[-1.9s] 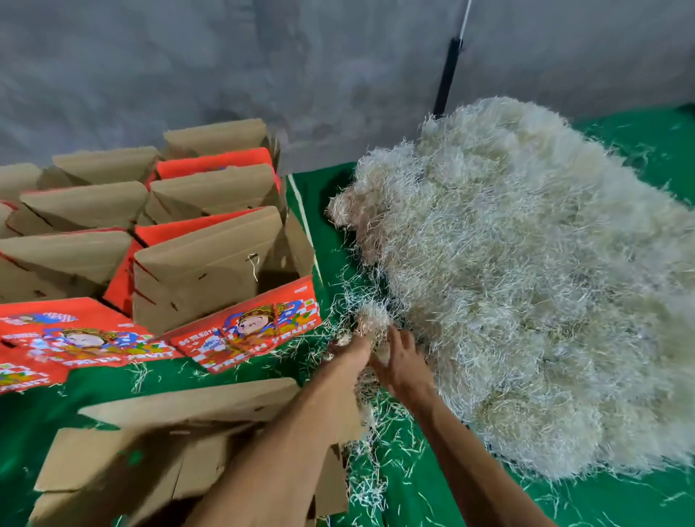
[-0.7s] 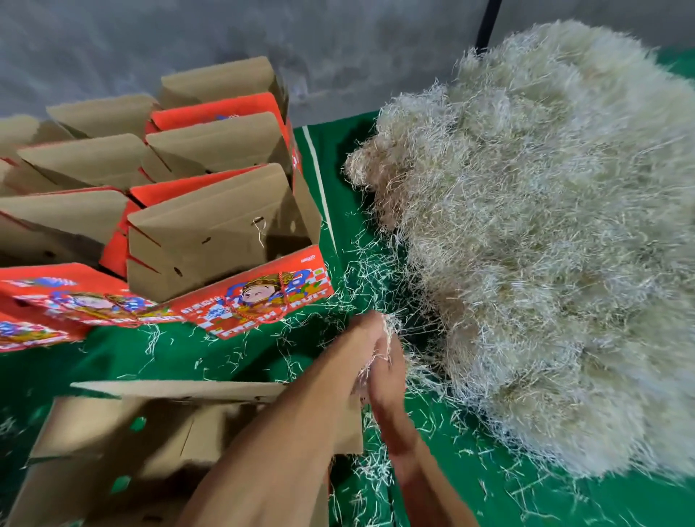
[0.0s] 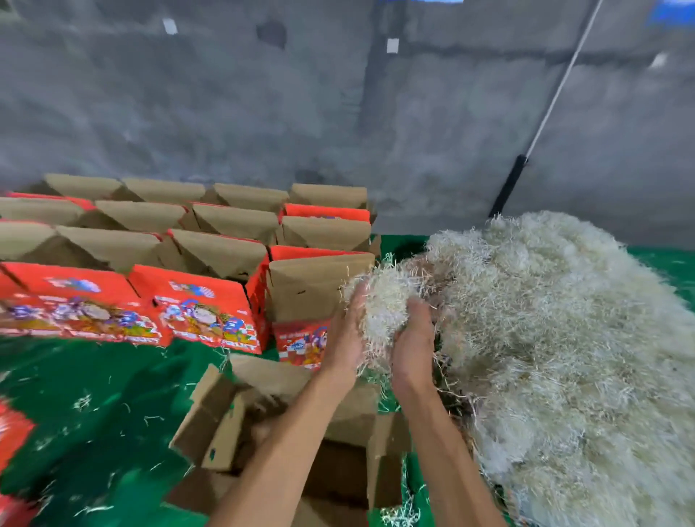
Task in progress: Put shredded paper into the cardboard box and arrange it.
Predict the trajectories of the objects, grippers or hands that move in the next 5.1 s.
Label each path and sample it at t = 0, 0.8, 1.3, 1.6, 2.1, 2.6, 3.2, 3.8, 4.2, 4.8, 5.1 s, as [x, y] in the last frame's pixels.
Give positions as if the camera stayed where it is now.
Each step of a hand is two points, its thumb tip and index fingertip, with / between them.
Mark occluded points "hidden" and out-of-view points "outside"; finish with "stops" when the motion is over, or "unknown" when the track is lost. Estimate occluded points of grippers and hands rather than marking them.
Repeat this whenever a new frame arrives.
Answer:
bunch of shredded paper: [382, 310] [272, 387] [277, 377] [277, 429] [288, 428] [296, 412] [283, 444] [282, 443] [287, 456] [293, 466] [299, 465]
left hand: [367, 285]/[368, 280] [232, 399]/[239, 385] [257, 375]/[271, 377] [215, 377]/[238, 386] [242, 412]/[246, 403] [263, 393]/[270, 403] [265, 406]/[265, 397] [247, 404]/[242, 404] [278, 445]/[277, 451] [255, 464]/[287, 443] [278, 451]/[285, 439]
right hand: [413, 301]/[409, 289] [280, 358]/[283, 359] [290, 369]/[275, 391] [358, 374]/[351, 373] [310, 393]/[317, 440] [313, 393]/[325, 378] [298, 402]/[289, 426] [305, 438]/[321, 434] [307, 459]/[300, 464] [319, 473]/[314, 453] [318, 460]/[321, 454]

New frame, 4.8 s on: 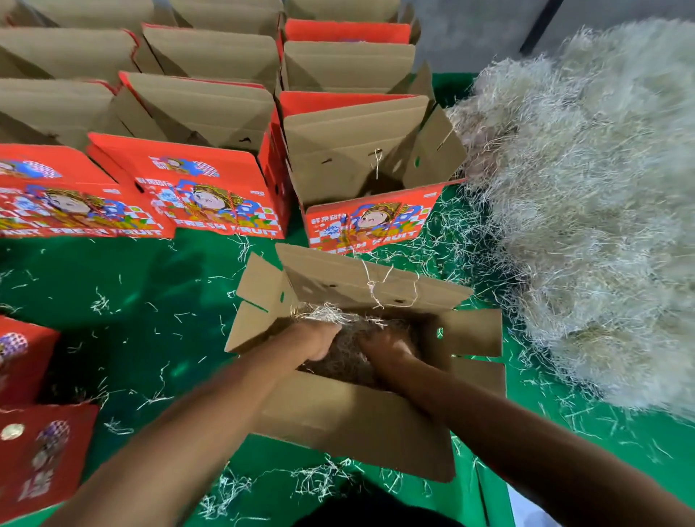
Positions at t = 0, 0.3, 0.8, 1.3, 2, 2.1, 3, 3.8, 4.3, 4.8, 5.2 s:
left hand: [309, 350]/[335, 327] [332, 338]/[335, 325] [357, 325]/[358, 325] [333, 327]/[331, 329] [301, 341]/[321, 324] [304, 344]/[318, 326] [353, 355]/[347, 353] [324, 337]/[324, 336] [320, 345]/[331, 332] [320, 367]/[311, 363] [330, 363]/[323, 358]
right hand: [377, 354]/[365, 335] [376, 343]/[375, 337] [371, 349]/[374, 337] [392, 369]/[391, 356] [372, 340]/[370, 338] [384, 339]/[383, 341] [395, 342]/[392, 340] [360, 375]/[362, 370] [376, 367]/[379, 359] [355, 380]/[359, 382] [373, 364]/[380, 352]

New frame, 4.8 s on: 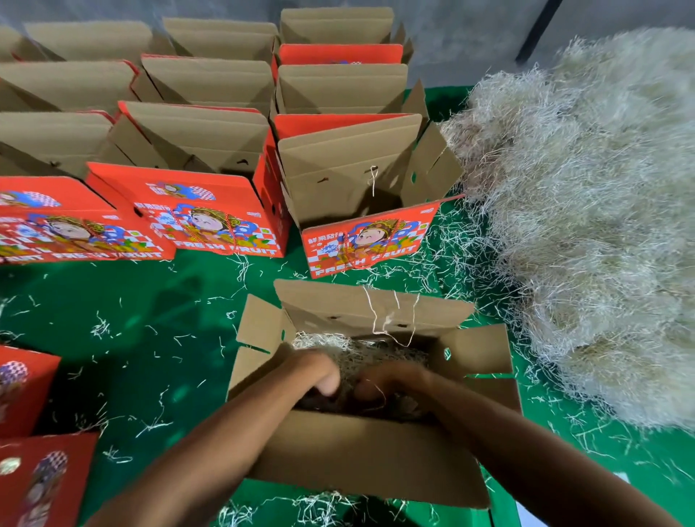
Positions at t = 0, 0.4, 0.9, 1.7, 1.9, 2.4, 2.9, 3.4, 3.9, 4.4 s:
red cardboard fruit box: [369, 386] [369, 386] [369, 386] [369, 386] [392, 403] [379, 408] [175, 373] outside outside outside
bunch of shredded paper: [353, 367] [355, 366] [362, 368] [370, 379] [370, 379] hidden hidden hidden hidden hidden
left hand: [320, 388]/[312, 383] [331, 383]/[324, 378] [329, 385]/[321, 372] [407, 344]/[382, 343] [470, 403]/[440, 362] [393, 493]/[412, 425] [167, 392]/[190, 388] [17, 391]/[29, 372] outside outside
right hand: [356, 401]/[361, 402] [374, 383]/[382, 370] [370, 392]/[375, 382] [434, 336]/[432, 319] [483, 347]/[502, 308] [450, 330]/[451, 315] [283, 318]/[268, 336] [138, 328]/[124, 354] [61, 337]/[63, 355] [6, 351]/[13, 364]

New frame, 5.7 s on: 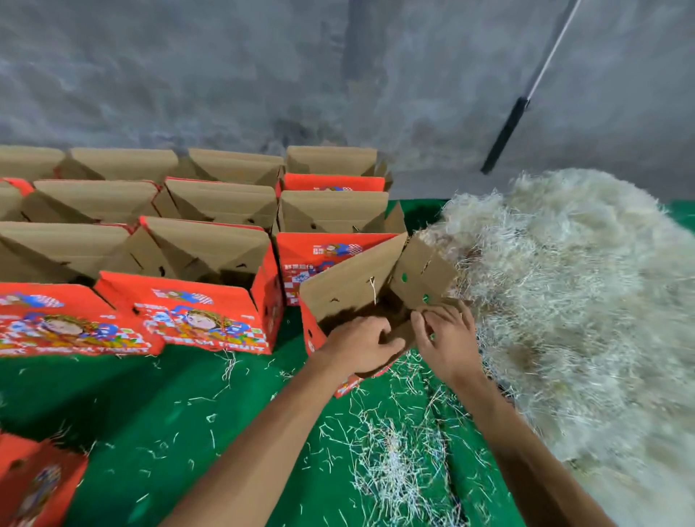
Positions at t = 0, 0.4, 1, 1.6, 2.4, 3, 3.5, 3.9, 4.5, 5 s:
red cardboard fruit box: [371, 310] [375, 319] [343, 390] [340, 426] [335, 428] [312, 451] [330, 446] stops
bunch of shredded paper: hidden hidden hidden hidden hidden hidden [572, 393] [565, 405] [558, 358] [639, 280]
left hand: [406, 340]/[385, 343] [383, 384]/[376, 363] [291, 465]/[314, 467] [299, 518]/[300, 502] [241, 490]/[251, 478] [359, 393]/[332, 349] [552, 419]/[550, 348] [584, 435]/[558, 400] [532, 302]/[537, 315] [615, 220]/[612, 232]
right hand: [419, 316]/[420, 321] [420, 335]/[422, 349] [408, 395]/[419, 409] [407, 441]/[416, 445] [407, 461]/[407, 441] [450, 447]/[440, 430] [559, 394]/[592, 352] [564, 402]/[565, 388] [615, 392]/[636, 369] [573, 339]/[630, 299]

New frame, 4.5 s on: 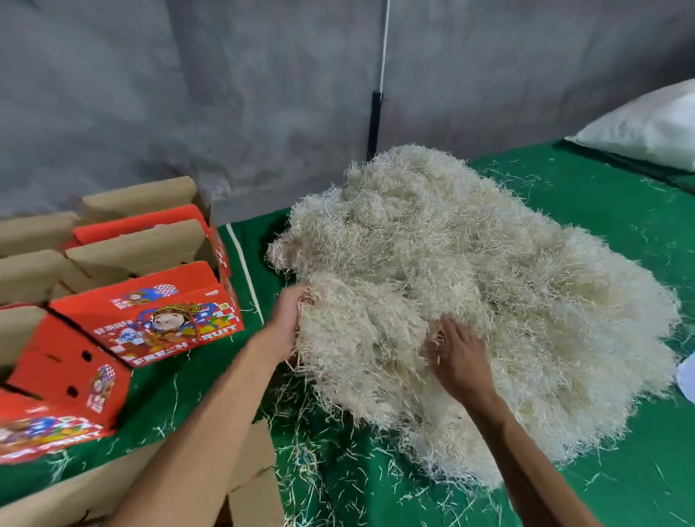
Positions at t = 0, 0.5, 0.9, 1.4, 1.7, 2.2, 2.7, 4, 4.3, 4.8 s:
bunch of shredded paper: [347, 337] [322, 252] [353, 344] [388, 293] [286, 227] outside [20, 523] outside outside outside
left hand: [314, 290]/[325, 300] [293, 201]/[286, 213] [371, 347]/[349, 336] [364, 400]/[351, 376] [276, 303]/[283, 328] outside outside outside outside outside
right hand: [428, 344]/[443, 316] [353, 314]/[391, 260] [404, 316]/[442, 275] [413, 296]/[418, 267] [305, 282]/[305, 230] outside [72, 482]/[76, 487] [109, 482]/outside [51, 483]/outside [49, 483]/[91, 501]

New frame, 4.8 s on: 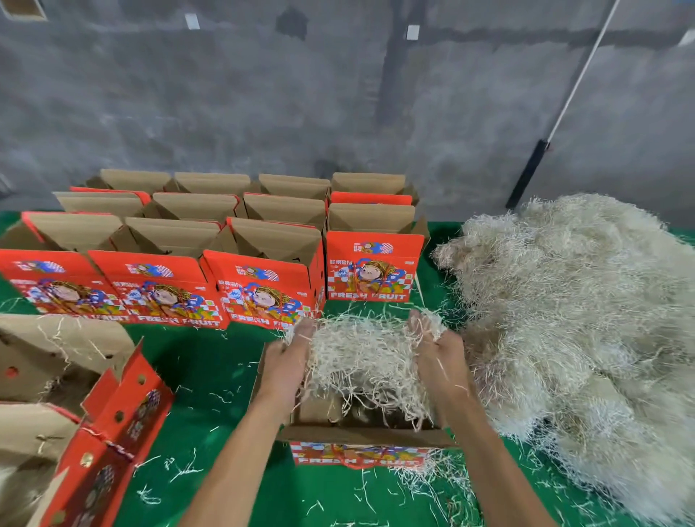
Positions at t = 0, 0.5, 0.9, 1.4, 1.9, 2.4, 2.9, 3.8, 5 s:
bunch of shredded paper: [364, 364] [371, 372] [366, 393] [368, 389] [379, 386] [375, 382] [385, 392] [363, 413] [344, 419]
left hand: [309, 313]/[311, 345] [335, 363]/[309, 354] [332, 365]/[318, 369] [312, 367]/[289, 392] [398, 339]/[388, 335] [389, 338]/[357, 353] [371, 351]/[353, 368] [328, 420]/[324, 429] [326, 439]/[322, 432]
right hand: [416, 311]/[408, 338] [434, 373]/[427, 377] [401, 391]/[385, 380] [427, 358]/[436, 365] [387, 370]/[387, 367] [398, 340]/[393, 378] [425, 348]/[424, 378] [391, 413]/[387, 416] [357, 434]/[356, 425]

